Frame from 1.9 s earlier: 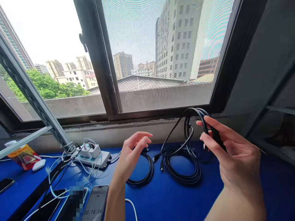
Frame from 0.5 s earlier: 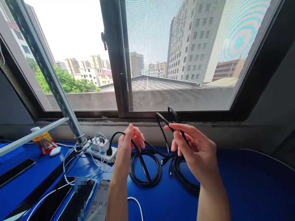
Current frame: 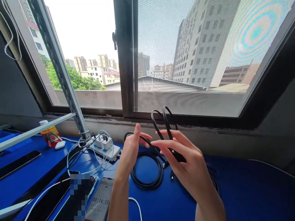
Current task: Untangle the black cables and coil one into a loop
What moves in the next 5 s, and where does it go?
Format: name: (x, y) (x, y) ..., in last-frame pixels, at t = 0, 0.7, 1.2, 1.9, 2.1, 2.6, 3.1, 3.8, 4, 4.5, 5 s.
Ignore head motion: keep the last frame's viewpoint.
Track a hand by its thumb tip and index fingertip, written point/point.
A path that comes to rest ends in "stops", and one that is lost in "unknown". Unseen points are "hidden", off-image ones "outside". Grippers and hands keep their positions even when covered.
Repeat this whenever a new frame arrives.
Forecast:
black HDMI cable: (159, 134) (147, 139) (140, 143) (145, 160) (157, 157) (168, 143) (200, 139) (202, 154) (192, 161) (165, 157) (152, 149)
left hand: (142, 124)/(147, 144) (138, 125)/(134, 123) (135, 125)/(127, 118) (150, 146)/(144, 129) (186, 176)/(188, 185) (173, 160)/(181, 158) (157, 130)/(166, 136) (135, 122)/(153, 134) (141, 125)/(153, 133) (166, 135)/(166, 144) (145, 128)/(149, 125)
right hand: (160, 146)/(148, 146) (145, 151)/(132, 157) (144, 153)/(138, 159) (167, 134)/(154, 156) (160, 131)/(148, 151) (166, 129)/(159, 124) (188, 131)/(174, 128) (184, 170)/(174, 163) (177, 191)/(169, 185) (161, 177)/(154, 178) (187, 138)/(188, 135)

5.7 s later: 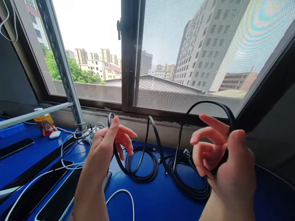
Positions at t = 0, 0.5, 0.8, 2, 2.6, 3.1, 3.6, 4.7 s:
black HDMI cable: (161, 150) (163, 139) (165, 140) (177, 130) (167, 148) (180, 140) (179, 125) (165, 136)
left hand: (126, 115)/(136, 140) (155, 126)/(165, 144) (162, 121)/(175, 137) (155, 116)/(154, 138) (153, 122)/(145, 143) (164, 137)/(163, 150) (157, 120)/(160, 127) (158, 119)/(156, 128)
right hand: (236, 126)/(194, 127) (182, 141)/(163, 125) (157, 148)/(162, 119) (197, 130)/(208, 116) (161, 141)/(158, 133) (185, 127)/(191, 114) (189, 119)/(197, 112) (175, 119)/(174, 116)

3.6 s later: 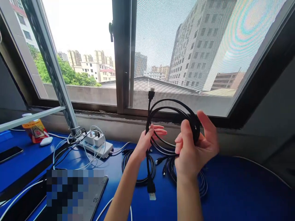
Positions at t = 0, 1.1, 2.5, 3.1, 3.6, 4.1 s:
black HDMI cable: (173, 126) (160, 138) (139, 138) (144, 139) (146, 148) (139, 165)
left hand: (152, 122)/(155, 128) (152, 121)/(151, 130) (119, 109)/(118, 131) (133, 116)/(129, 134) (140, 147)/(133, 147) (126, 162)/(129, 157)
right hand: (182, 120)/(189, 113) (169, 120)/(168, 117) (143, 129)/(148, 137) (151, 126)/(148, 114) (150, 134)/(148, 127) (144, 154)/(145, 154)

